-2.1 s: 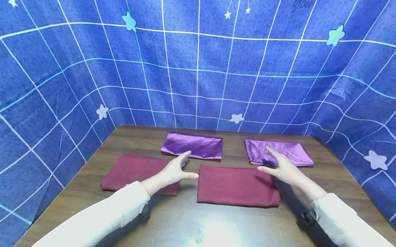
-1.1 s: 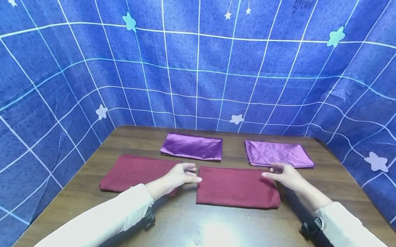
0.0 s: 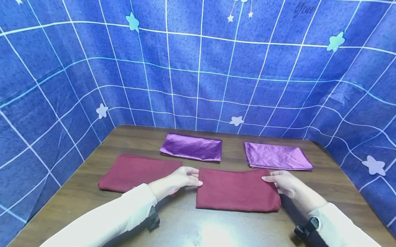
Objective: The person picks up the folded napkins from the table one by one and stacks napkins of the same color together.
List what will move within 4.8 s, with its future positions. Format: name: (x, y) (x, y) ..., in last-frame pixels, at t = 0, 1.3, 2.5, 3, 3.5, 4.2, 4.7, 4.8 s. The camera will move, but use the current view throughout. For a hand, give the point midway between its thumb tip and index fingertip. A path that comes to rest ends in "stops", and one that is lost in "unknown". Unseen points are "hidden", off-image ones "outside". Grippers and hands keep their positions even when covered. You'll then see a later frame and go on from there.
folded burgundy napkin: (237, 190) (236, 192) (231, 185) (228, 180) (222, 176) (217, 174) (211, 171) (210, 172)
left hand: (197, 178) (199, 176) (191, 167) (189, 162) (184, 159) (180, 157) (173, 154) (172, 154)
right hand: (258, 179) (256, 178) (258, 174) (254, 170) (250, 167) (247, 165) (242, 162) (240, 163)

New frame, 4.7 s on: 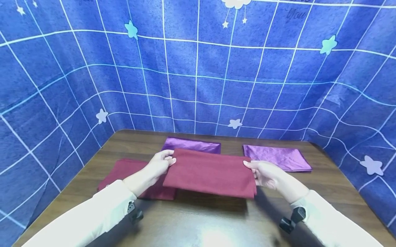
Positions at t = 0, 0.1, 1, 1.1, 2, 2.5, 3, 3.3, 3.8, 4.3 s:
folded burgundy napkin: (210, 174) (209, 174) (197, 171) (196, 171) (187, 173) (179, 171) (173, 168) (170, 168) (163, 165) (155, 165)
left hand: (172, 157) (171, 157) (161, 158) (160, 157) (153, 158) (146, 156) (141, 154) (138, 154) (131, 151) (124, 152)
right hand: (240, 164) (238, 164) (225, 163) (223, 164) (215, 165) (208, 163) (201, 159) (199, 159) (191, 157) (185, 158)

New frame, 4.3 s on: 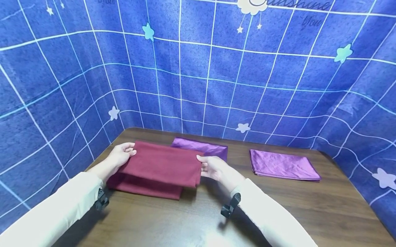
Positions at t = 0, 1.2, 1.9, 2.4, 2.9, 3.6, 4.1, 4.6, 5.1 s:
folded burgundy napkin: (163, 163) (154, 170) (151, 173) stops
left hand: (134, 149) (123, 153) (120, 159) stops
right hand: (193, 158) (182, 162) (180, 167) (180, 167) (180, 167) (181, 167) (181, 167) (185, 166) (189, 166)

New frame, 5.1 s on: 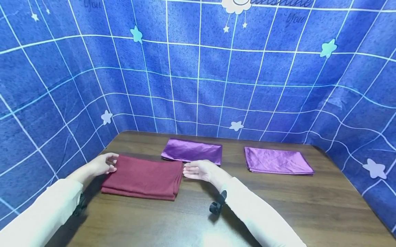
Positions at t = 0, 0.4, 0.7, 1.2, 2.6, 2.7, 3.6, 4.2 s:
left hand: (113, 164) (116, 154) (120, 150) (131, 148) (151, 141) (153, 141) (162, 145) (164, 147)
right hand: (183, 166) (185, 161) (186, 158) (195, 153) (212, 145) (213, 145) (217, 148) (214, 150)

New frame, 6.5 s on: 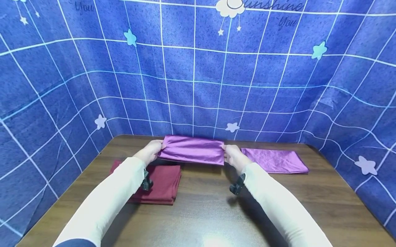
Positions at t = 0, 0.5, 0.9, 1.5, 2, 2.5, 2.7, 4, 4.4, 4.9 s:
folded purple satin napkin: (193, 150) (196, 149) (199, 147) (205, 146) (210, 145) (216, 145) (218, 145) (237, 147) (241, 148) (247, 148)
left hand: (165, 145) (168, 144) (169, 142) (173, 139) (180, 140) (185, 141) (186, 141) (203, 144) (207, 145) (212, 145)
right hand: (214, 146) (218, 145) (220, 143) (228, 142) (235, 142) (239, 142) (241, 142) (259, 142) (261, 144) (267, 144)

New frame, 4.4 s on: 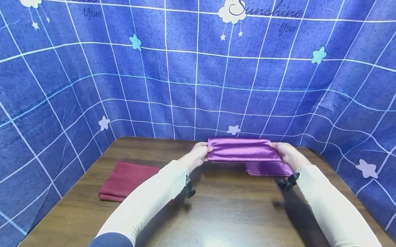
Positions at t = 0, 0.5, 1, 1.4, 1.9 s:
folded purple satin napkin: (242, 150) (248, 150) (253, 152) (257, 154) (262, 156)
left hand: (209, 147) (214, 147) (219, 148) (223, 151) (228, 151)
right hand: (263, 146) (268, 147) (273, 148) (276, 152) unknown

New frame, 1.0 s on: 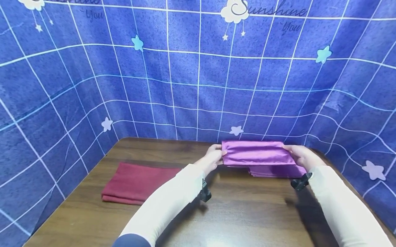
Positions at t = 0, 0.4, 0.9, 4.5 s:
folded purple satin napkin: (256, 153) (260, 155) (265, 157) (277, 163)
left hand: (221, 149) (225, 152) (231, 152) (242, 162)

